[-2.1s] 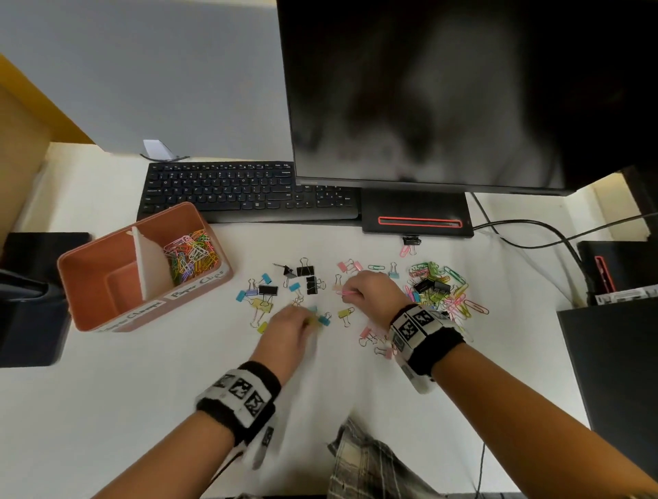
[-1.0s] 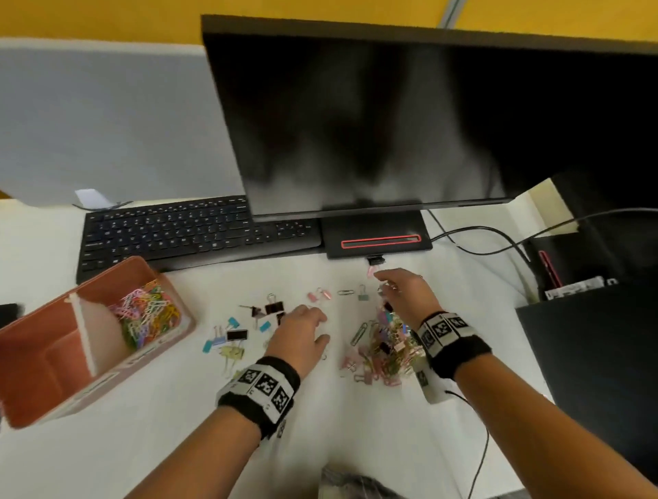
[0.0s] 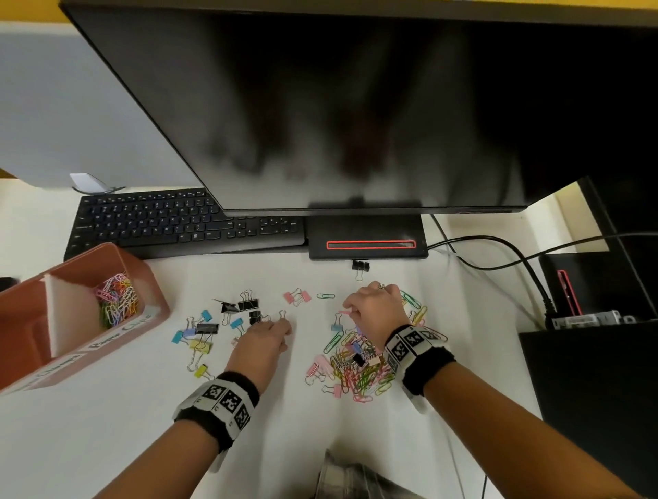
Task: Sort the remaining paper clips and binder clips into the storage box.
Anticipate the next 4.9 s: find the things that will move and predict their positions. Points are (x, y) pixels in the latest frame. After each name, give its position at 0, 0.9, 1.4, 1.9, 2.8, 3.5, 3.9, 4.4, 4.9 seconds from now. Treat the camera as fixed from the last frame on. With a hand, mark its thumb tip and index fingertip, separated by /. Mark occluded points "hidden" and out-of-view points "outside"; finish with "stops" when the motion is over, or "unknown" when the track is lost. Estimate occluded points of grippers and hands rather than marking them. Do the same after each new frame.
green paper clip: (326, 296) hidden hidden hidden (336, 290) (89, 277) hidden hidden hidden
pink paper clips: hidden (394, 308) (398, 311) (384, 288) (386, 301) (162, 273) hidden hidden hidden
left hand: (274, 352)/(286, 340) (324, 294)/(332, 296) (312, 302)/(328, 295) (356, 295)/(353, 279) (326, 295)/(331, 292) (85, 290)/(80, 291) (59, 277)/(77, 271) (311, 341)/(315, 322) (323, 313)/(329, 310)
right hand: (350, 307)/(344, 306) (392, 309)/(390, 307) (392, 313)/(390, 310) (386, 290)/(374, 276) (385, 300)/(381, 298) (159, 277)/(153, 274) (104, 293)/(88, 278) (384, 304)/(376, 291) (364, 298)/(360, 297)

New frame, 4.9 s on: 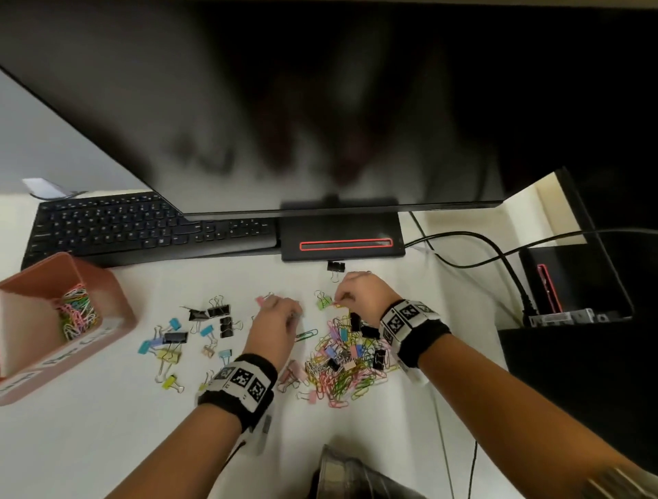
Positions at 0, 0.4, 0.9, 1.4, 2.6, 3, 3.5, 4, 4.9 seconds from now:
large green paper clip: (306, 334) (312, 336) (319, 339) (325, 343) (309, 341) (284, 345) (248, 351) outside hidden
yellow paper clips: hidden (355, 303) (354, 307) (358, 309) (346, 322) (329, 325) (323, 311) (95, 320) hidden
left hand: (296, 318)/(302, 314) (307, 340)/(311, 327) (307, 332)/(312, 336) (318, 346)/(322, 335) (308, 341)/(315, 325) (299, 329)/(301, 332) (267, 344)/(269, 342) (50, 335)/(31, 337) (291, 386)/(294, 359)
right hand: (339, 301)/(336, 299) (370, 301)/(348, 295) (358, 308)/(352, 303) (359, 310)/(354, 308) (348, 322)/(338, 307) (339, 324)/(326, 320) (320, 314)/(317, 310) (93, 328)/(94, 321) (324, 403)/(321, 380)

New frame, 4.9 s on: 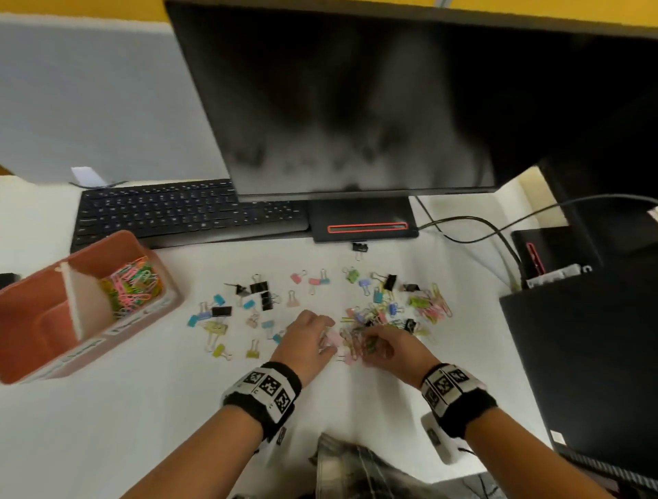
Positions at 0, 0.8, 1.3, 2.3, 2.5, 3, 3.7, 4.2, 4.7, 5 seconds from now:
bunch of green paper clips: (370, 345) (372, 340) (366, 322) hidden hidden hidden hidden hidden hidden hidden
green paper clip: hidden hidden hidden (121, 362) (149, 359) (183, 354) (241, 330) (339, 332) (336, 325) hidden
bunch of pink paper clips: hidden hidden hidden hidden hidden hidden (358, 326) (352, 332) (346, 338) (348, 336)
left hand: (334, 346)/(333, 324) (347, 345)/(357, 328) (337, 312)/(337, 313) (119, 303)/(126, 296) (158, 361)/(164, 344) (170, 365)/(174, 356) (231, 338)/(236, 330) (331, 334)/(335, 331) (326, 329)/(332, 320) (333, 313)/(337, 309)
right hand: (365, 358)/(359, 339) (371, 350)/(364, 332) (366, 323)/(364, 316) (185, 288)/(187, 279) (280, 335)/(283, 317) (346, 360)/(346, 329) (369, 326)/(366, 323) (360, 363)/(362, 362) (357, 333)/(353, 338) (360, 330)/(353, 333)

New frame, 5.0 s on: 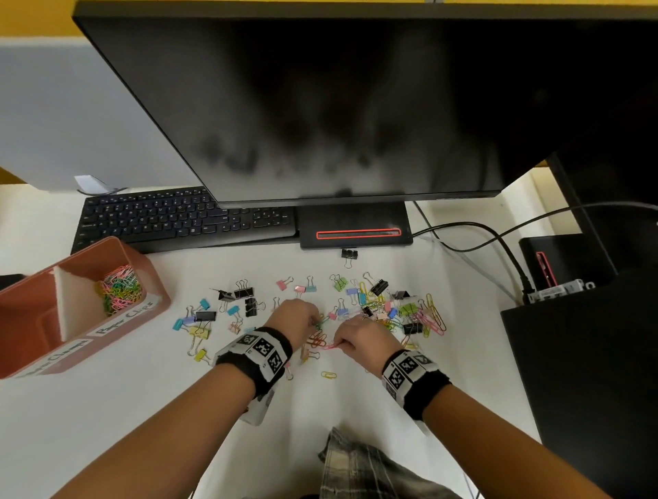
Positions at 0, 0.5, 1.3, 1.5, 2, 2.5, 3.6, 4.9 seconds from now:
bunch of pink paper clips: (329, 347) (355, 333) (166, 291) (72, 276) hidden hidden hidden hidden
left hand: (315, 322)/(321, 317) (313, 332)/(324, 322) (113, 299)/(98, 303) (46, 269)/(62, 272) (196, 339)/(204, 338) (297, 341)/(294, 323) (296, 318)/(303, 314) (288, 409)/(292, 400)
right hand: (341, 341)/(335, 344) (362, 335)/(359, 332) (170, 295)/(169, 293) (70, 280)/(72, 266) (287, 336)/(279, 320) (317, 328)/(314, 327) (329, 342)/(322, 345) (353, 343)/(349, 338)

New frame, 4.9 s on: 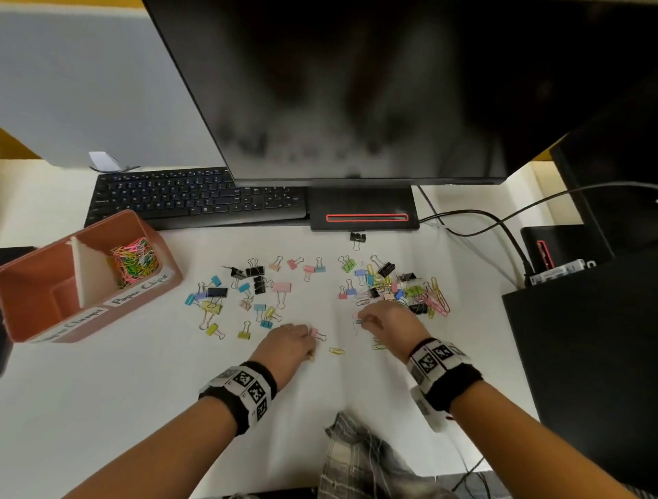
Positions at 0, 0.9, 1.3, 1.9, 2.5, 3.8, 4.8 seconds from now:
green and yellow paper clips: hidden (373, 332) (374, 336) (383, 326) (380, 320) hidden hidden
left hand: (298, 383)/(302, 373) (318, 375)/(331, 365) (336, 350)/(339, 347) (366, 312)/(364, 307) (351, 306)/(353, 304) (322, 281)/(328, 272) (343, 285)/(348, 283)
right hand: (362, 319)/(357, 316) (378, 334)/(378, 329) (379, 333)/(376, 331) (389, 323)/(383, 323) (382, 321)/(378, 318) (390, 286)/(392, 265) (431, 309)/(415, 283)

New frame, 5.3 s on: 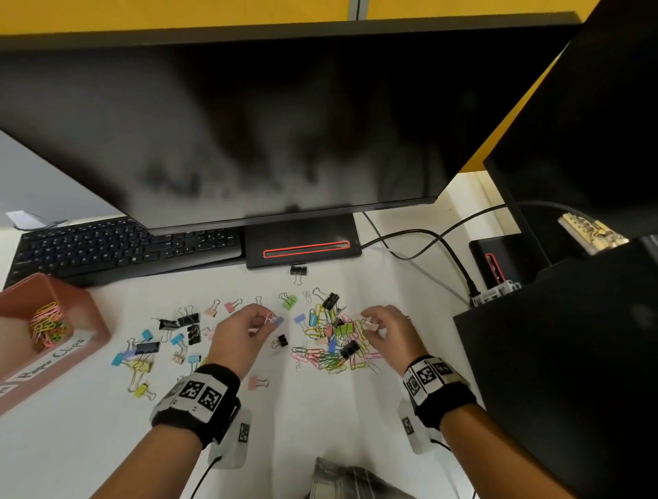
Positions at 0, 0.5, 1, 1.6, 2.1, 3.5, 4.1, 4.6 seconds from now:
small black binder clip: (282, 341) (282, 341) (282, 341) (282, 341) (282, 341) (282, 341) (271, 317) hidden
large yellow paper clip: (368, 325) (364, 336) (364, 330) (365, 332) (336, 321) hidden hidden hidden
pink paper clips: hidden hidden (313, 352) (311, 355) (272, 342) hidden hidden hidden
left hand: (277, 321)/(273, 320) (283, 360)/(283, 349) (282, 359)/(281, 361) (304, 359)/(304, 357) (267, 348)/(267, 351) (262, 343)/(267, 325) (273, 321)/(277, 316) (283, 342)/(290, 320)
right hand: (368, 332)/(362, 316) (368, 350)/(365, 322) (361, 335)/(359, 325) (361, 334)/(361, 332) (328, 326)/(325, 318) (362, 324)/(362, 308) (353, 321)/(347, 317) (338, 298)/(323, 293)

